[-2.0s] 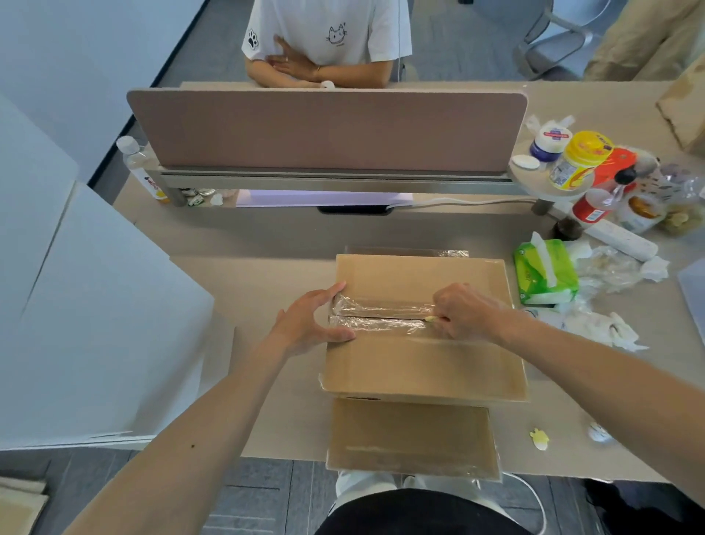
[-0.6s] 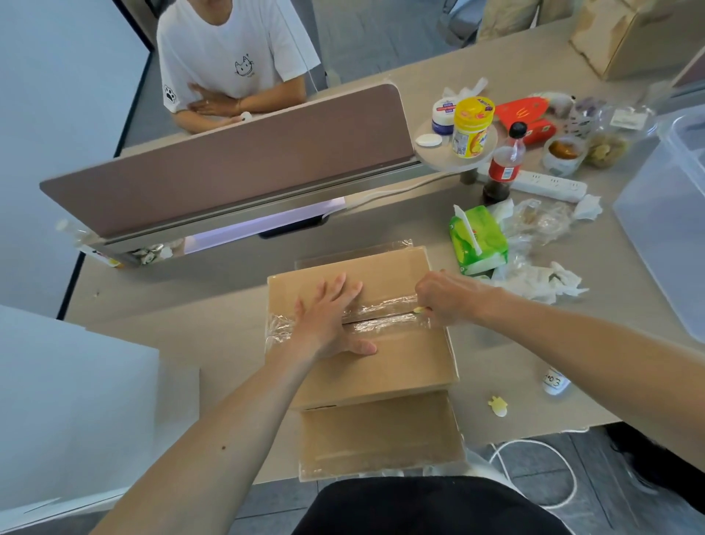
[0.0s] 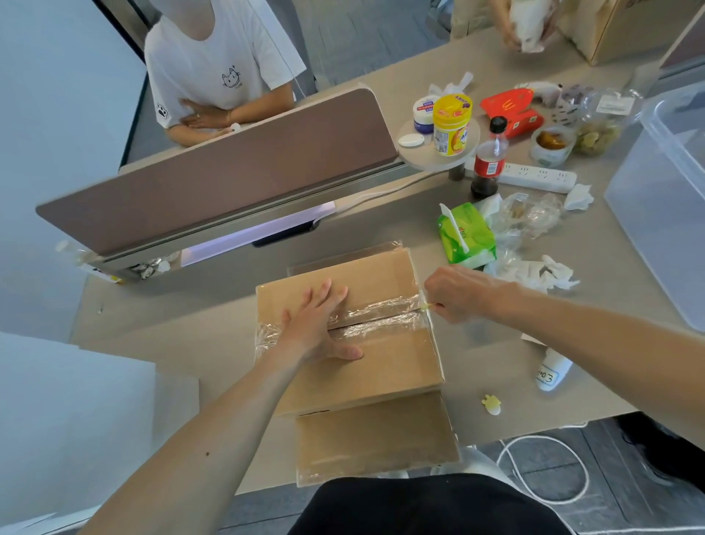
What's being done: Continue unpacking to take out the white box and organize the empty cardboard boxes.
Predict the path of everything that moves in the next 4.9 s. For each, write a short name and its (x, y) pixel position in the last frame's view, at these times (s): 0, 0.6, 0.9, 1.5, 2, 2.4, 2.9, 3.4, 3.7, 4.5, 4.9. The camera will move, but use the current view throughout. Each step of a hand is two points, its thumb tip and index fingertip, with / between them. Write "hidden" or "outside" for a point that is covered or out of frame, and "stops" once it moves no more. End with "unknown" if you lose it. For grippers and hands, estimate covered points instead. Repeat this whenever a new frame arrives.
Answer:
brown cardboard box: (350, 340) (350, 342) (351, 344) (353, 346) (352, 348) (350, 345) (348, 341) (335, 361) (335, 361) (322, 349) (322, 349)
yellow utility knife: (430, 307) (477, 285) (463, 295) (454, 290) (460, 317) (462, 337) (464, 320) (322, 314) (244, 337) (201, 350) (194, 361)
left hand: (363, 356)/(343, 287) (370, 332)/(364, 276) (369, 332)/(382, 264) (371, 318)/(383, 258) (369, 321)/(382, 261) (370, 323)/(381, 261) (372, 325)/(375, 270) (334, 314)/(348, 315) (271, 320)/(289, 322) (240, 337)/(234, 360) (238, 347)/(223, 365)
right hand: (435, 297)/(446, 304) (461, 286)/(489, 301) (442, 297)/(472, 309) (432, 292)/(460, 311) (436, 320)/(466, 337) (439, 337)/(474, 353) (454, 313)/(453, 337) (343, 306)/(341, 296) (276, 319)/(281, 316) (284, 364)/(290, 317) (281, 362)/(292, 316)

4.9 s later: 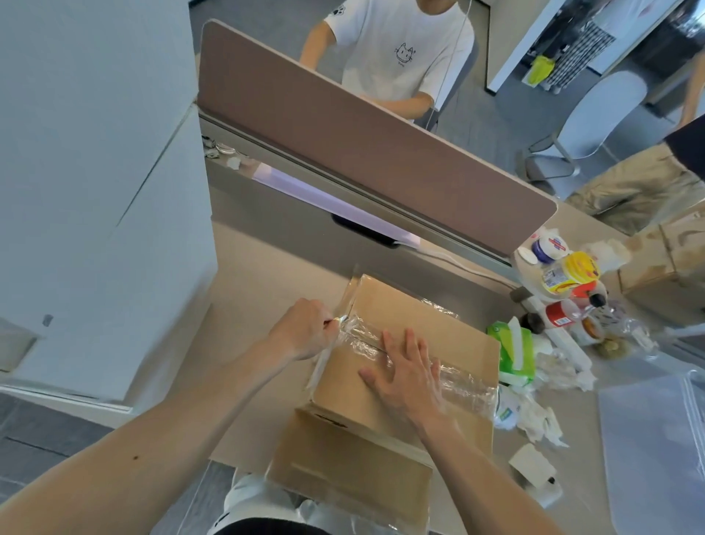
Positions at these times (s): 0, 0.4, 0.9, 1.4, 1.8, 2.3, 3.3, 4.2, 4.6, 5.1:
brown cardboard box: (399, 377) (401, 377) (403, 376) (403, 380) (406, 379) (408, 384) (407, 385) (423, 389) (404, 411) (416, 393)
yellow utility knife: (332, 323) (330, 331) (321, 344) (320, 353) (280, 370) (239, 428) (251, 428) stops
left hand: (330, 322)/(310, 330) (326, 331)/(305, 340) (322, 340)/(300, 354) (324, 349)/(300, 364) (270, 368)/(272, 392) (238, 428)/(231, 432) (404, 349)/(424, 306) (414, 352)/(425, 304) (401, 356)/(430, 303) (447, 255)/(434, 253)
right hand: (363, 366)/(387, 327) (362, 365)/(387, 327) (362, 365)/(388, 328) (361, 366)/(387, 329) (362, 365)/(388, 328) (364, 366)/(390, 329) (413, 396)/(427, 370) (480, 424)/(478, 440) (439, 445)/(481, 413) (430, 431)/(482, 406)

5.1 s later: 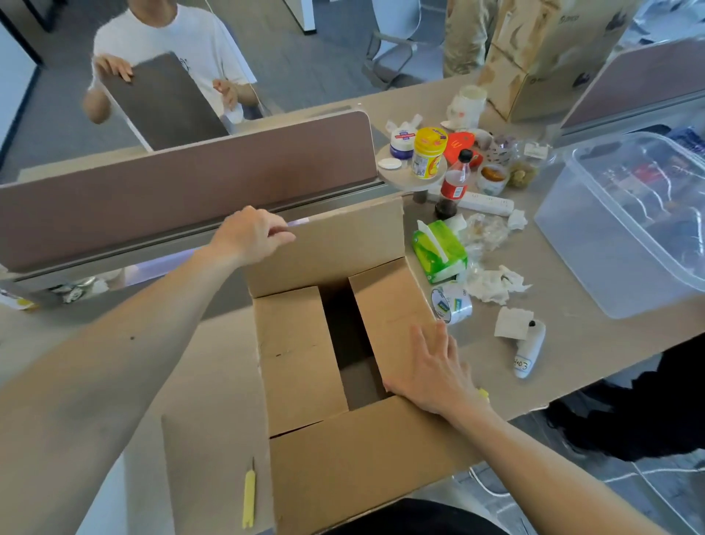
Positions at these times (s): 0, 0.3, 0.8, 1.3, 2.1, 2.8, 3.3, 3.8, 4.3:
brown cardboard box: (352, 359) (355, 362) (350, 358) (351, 353) (349, 350) (346, 295) (347, 294) (345, 301) (323, 339)
left hand: (292, 233)/(286, 237) (325, 286)/(289, 256) (310, 296)/(289, 253) (230, 318)/(226, 264) (263, 257)/(254, 258) (306, 205)/(319, 216) (301, 216)/(329, 229) (287, 265)/(297, 250) (244, 318)/(248, 305)
right hand: (383, 380)/(416, 323) (375, 385)/(416, 318) (389, 378)/(417, 311) (494, 315)/(483, 324) (480, 322)/(479, 321) (423, 212)/(415, 230) (315, 240)/(328, 196) (340, 270)/(339, 229) (332, 341)/(333, 313)

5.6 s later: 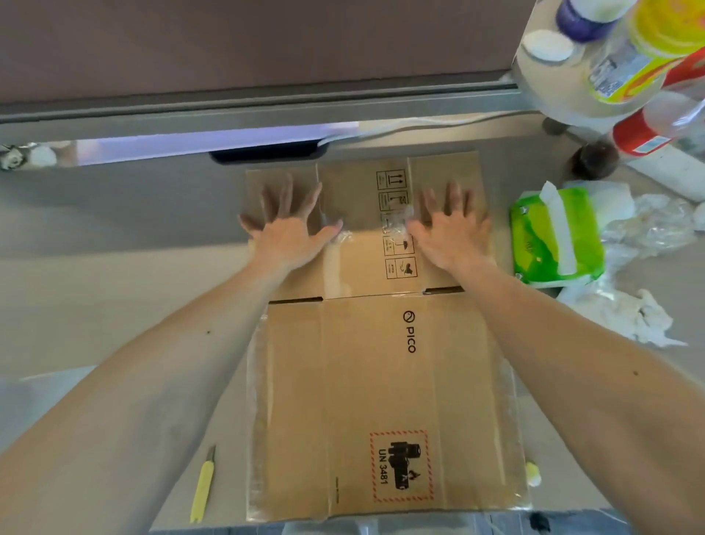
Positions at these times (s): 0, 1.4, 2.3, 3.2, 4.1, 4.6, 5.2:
brown cardboard box: (380, 331) (377, 325) (375, 331) (376, 337) (345, 364) hidden hidden
left hand: (342, 223)/(320, 183) (337, 306)/(322, 272) (350, 410)/(332, 362) (269, 298)/(243, 290) (164, 315)/(174, 346) unknown
right hand: (409, 215)/(427, 184) (428, 299)/(443, 267) (426, 415)/(438, 370) (444, 310)/(485, 288) (470, 283)/(477, 292) unknown

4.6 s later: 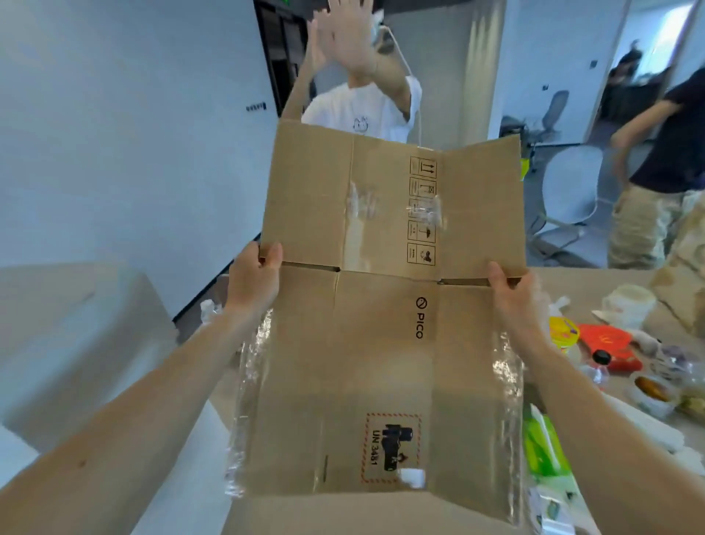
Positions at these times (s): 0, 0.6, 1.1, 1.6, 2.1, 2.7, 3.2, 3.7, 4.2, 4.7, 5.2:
brown cardboard box: (386, 314) (255, 164) outside hidden hidden outside outside outside outside outside outside
left hand: (275, 242)/(275, 262) outside unknown
right hand: (495, 261)/(506, 276) outside/(477, 41) outside outside unknown

